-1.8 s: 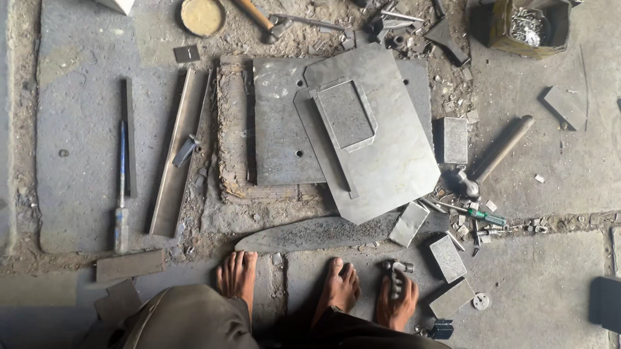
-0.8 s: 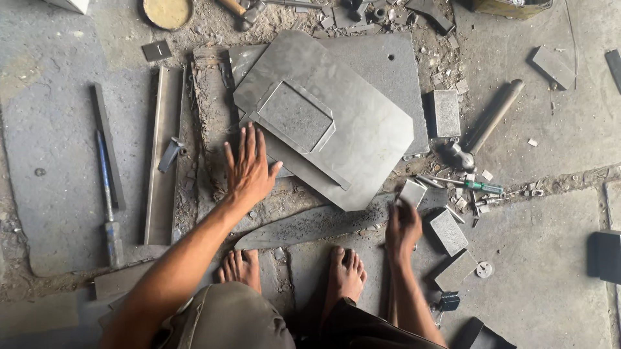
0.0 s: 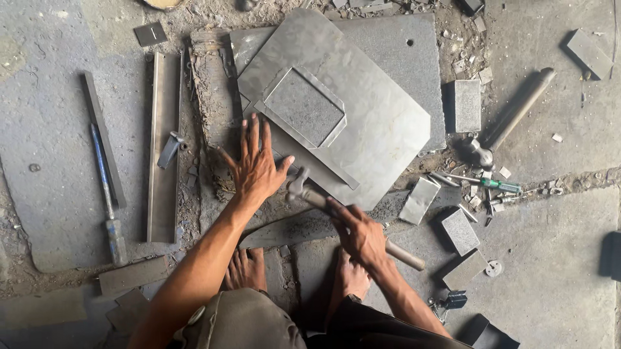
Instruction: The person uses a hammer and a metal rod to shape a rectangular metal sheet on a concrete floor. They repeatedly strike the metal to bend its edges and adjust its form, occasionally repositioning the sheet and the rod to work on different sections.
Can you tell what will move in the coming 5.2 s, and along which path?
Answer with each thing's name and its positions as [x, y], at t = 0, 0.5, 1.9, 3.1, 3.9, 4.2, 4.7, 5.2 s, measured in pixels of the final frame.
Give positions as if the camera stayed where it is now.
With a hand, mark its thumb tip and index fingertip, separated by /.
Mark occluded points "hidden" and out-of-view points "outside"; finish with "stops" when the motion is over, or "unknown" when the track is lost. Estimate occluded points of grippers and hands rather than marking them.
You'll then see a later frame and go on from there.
metal sheet with rectangular cutout: [333, 110] [333, 108] [324, 104] [323, 107] [323, 107] [323, 107] [330, 88] [316, 87]
small hammer with wooden handle: [351, 221] [358, 223] [388, 284] stops
pointed metal punch rod: hidden hidden hidden [468, 319] [498, 209] [373, 237] [241, 203] [239, 200]
left hand: [293, 159]/[264, 121] [293, 158]/[263, 120] [265, 173]/[255, 145] [252, 237]/[254, 225] [264, 206]/[276, 190] [330, 239]/[347, 214] [249, 212]/[255, 213] [244, 208]/[245, 210]
right hand: [336, 220]/[332, 198] [338, 219]/[334, 200] [354, 203]/[349, 210] [464, 320]/[468, 317] [531, 243]/[531, 237] [403, 241]/[404, 232] [353, 168]/[358, 165] [324, 158]/[326, 159]

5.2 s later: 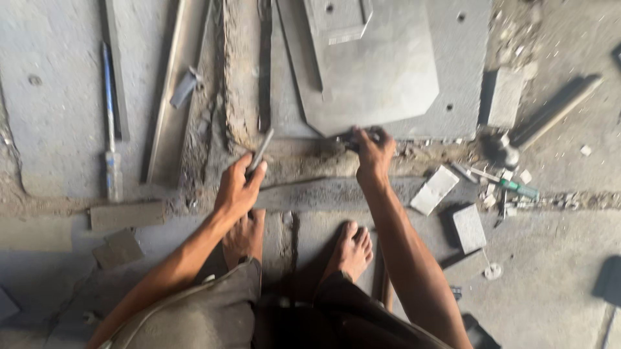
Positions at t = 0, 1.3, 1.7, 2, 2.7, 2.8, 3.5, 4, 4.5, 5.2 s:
metal sheet with rectangular cutout: [361, 41] [360, 29] [360, 29] [360, 29] [360, 29] [360, 29] [360, 29] [360, 29] [374, 18] [401, 100]
small hammer with wooden handle: [384, 273] [397, 265] [444, 202] [410, 169] outside [412, 190] [402, 248] [425, 278] stops
pointed metal punch rod: [259, 154] [272, 94] [335, 90] [338, 92] [336, 89] [336, 92] [331, 109] [295, 139] [278, 141] [267, 114]
left hand: [264, 163]/[264, 165] [270, 94]/[246, 78] [328, 90]/[336, 88] [330, 97]/[348, 78] [328, 92]/[344, 79] [331, 93]/[341, 77] [325, 98]/[337, 99] [301, 142]/[301, 145] [288, 147]/[291, 148] [276, 113]/[275, 93]
right hand: [356, 123]/[358, 125] [391, 276]/[396, 279] [439, 247]/[440, 228] [438, 219]/[441, 216] [444, 222]/[456, 200] [433, 220]/[448, 201] [384, 252]/[382, 258] [378, 202]/[378, 195] [334, 137]/[328, 140] [437, 203]/[434, 203]

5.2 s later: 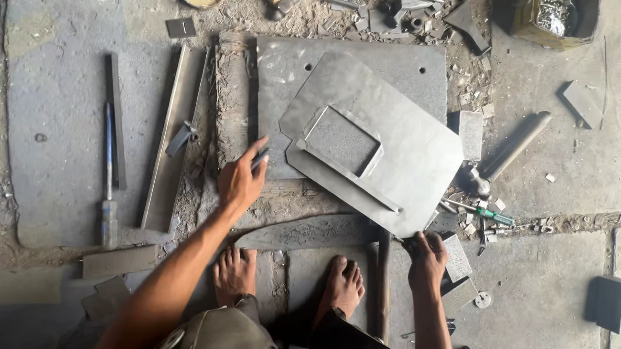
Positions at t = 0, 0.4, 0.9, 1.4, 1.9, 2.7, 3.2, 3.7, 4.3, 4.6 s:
metal sheet with rectangular cutout: [372, 143] [367, 160] [373, 145] stops
small hammer with wooden handle: [384, 281] [384, 281] [384, 281] [384, 281] [369, 290] [452, 244] [388, 247] [367, 248] [337, 258] [347, 280]
pointed metal punch rod: [258, 160] [271, 187] [284, 176] [254, 139] [259, 134] [320, 140] [318, 132] [315, 133] [313, 135] [315, 128]
left hand: [267, 159]/[265, 143] [277, 186]/[281, 158] [288, 178]/[293, 148] [265, 129]/[267, 121] [256, 127]/[239, 119] [318, 138]/[318, 142] [318, 140]/[325, 130] [317, 140]/[318, 131] [313, 143]/[315, 134] [328, 141]/[326, 130]
right hand: [417, 233]/[415, 234] [401, 255]/[402, 254] [418, 234]/[416, 234] [411, 246]/[412, 239] [364, 315]/[377, 300] [413, 261]/[424, 253] [396, 241]/[409, 240] [372, 294]/[380, 288] [350, 303]/[351, 288] [372, 281]/[383, 254]

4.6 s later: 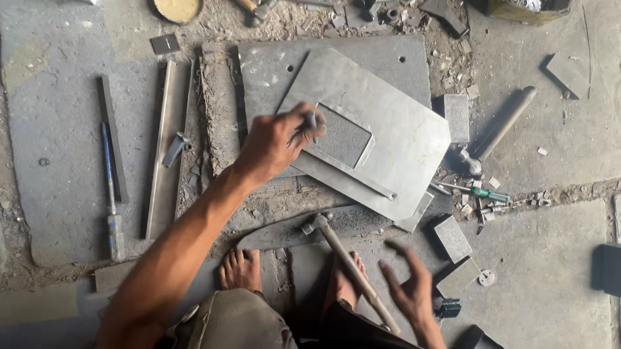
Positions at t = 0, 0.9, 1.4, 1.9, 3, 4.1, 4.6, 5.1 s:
metal sheet with rectangular cutout: [363, 134] [425, 39] [306, 95] [306, 94] [303, 93] [303, 94] [309, 102] [314, 102]
pointed metal punch rod: [310, 123] [406, 277] [452, 211] [401, 148] [392, 143] hidden [360, 139] [390, 154]
left hand: [324, 135]/[321, 124] outside [295, 152]/[286, 160] [349, 135]/[354, 112] [343, 133]/[348, 103] [345, 140]/[350, 106] [340, 145]/[351, 113] [353, 151]/[357, 115]
right hand: [376, 268]/[386, 241] [414, 258]/[404, 265] [452, 206]/[462, 207] [421, 143]/[425, 142] [409, 140]/[410, 142] [404, 184]/[406, 182] [361, 135]/[370, 133] [413, 159]/[411, 153]

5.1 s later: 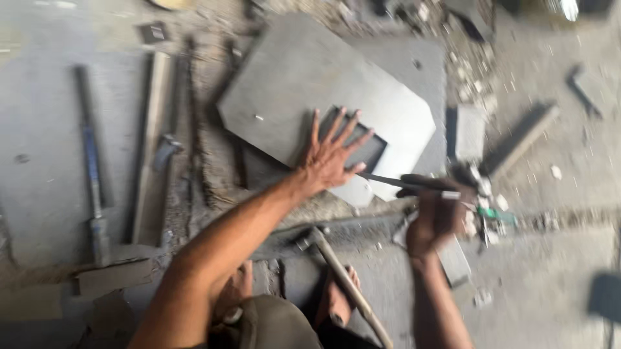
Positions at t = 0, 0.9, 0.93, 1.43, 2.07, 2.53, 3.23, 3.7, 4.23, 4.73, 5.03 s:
metal sheet with rectangular cutout: [325, 110] [341, 124] [341, 123] [338, 120] [336, 118] [338, 116] [334, 111] [306, 133] [304, 147] [301, 143] [301, 140]
small hammer with wooden handle: [347, 286] [347, 286] [347, 286] [347, 286] [347, 286] [347, 286] [346, 264] [397, 251] [313, 119] [302, 119] [345, 126]
pointed metal punch rod: [406, 184] [301, 111] [301, 111] [282, 108] [284, 135] [285, 152] [393, 264] [393, 264] [393, 264] [393, 264] hidden
left hand: [364, 168]/[372, 129] [350, 171]/[333, 149] [348, 172]/[328, 156] [351, 163]/[343, 117] [348, 165]/[354, 125] [351, 159]/[357, 118] [320, 158]/[286, 146] [247, 138]/[228, 109] [259, 144]/[233, 98] [259, 143]/[233, 96] [257, 140]/[231, 93]
right hand: [432, 195]/[430, 187] [329, 95]/[329, 95] [328, 95]/[329, 95] [302, 98]/[305, 93] [232, 118]/[231, 110] [292, 177]/[293, 171] [340, 279]/[353, 255] [386, 277]/[395, 253] [320, 158]/[329, 139] [314, 156]/[322, 141] [321, 167]/[328, 147]

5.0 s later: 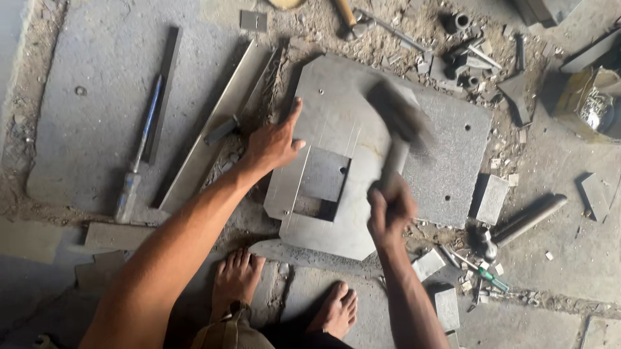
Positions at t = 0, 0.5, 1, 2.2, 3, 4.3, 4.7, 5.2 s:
metal sheet with rectangular cutout: [344, 157] [343, 161] [343, 156] [351, 106] [360, 103] [371, 134] [371, 133] [375, 127]
small hammer with wooden handle: [396, 155] [344, 135] [375, 177] [349, 199] [394, 219] [434, 251] [415, 240] [446, 263]
left hand: [304, 146]/[295, 97] [303, 146]/[295, 97] [287, 181]/[271, 153] [298, 140]/[284, 122] [305, 113]/[296, 90] [382, 192]/[392, 190] [384, 195]/[389, 193] [382, 183]/[391, 182]
right hand: [373, 186]/[382, 169] [353, 167]/[361, 157] [373, 208]/[380, 202] [353, 234]/[360, 219] [388, 253]/[399, 241] [429, 280]/[456, 266] [414, 277]/[430, 258] [436, 294]/[460, 282]

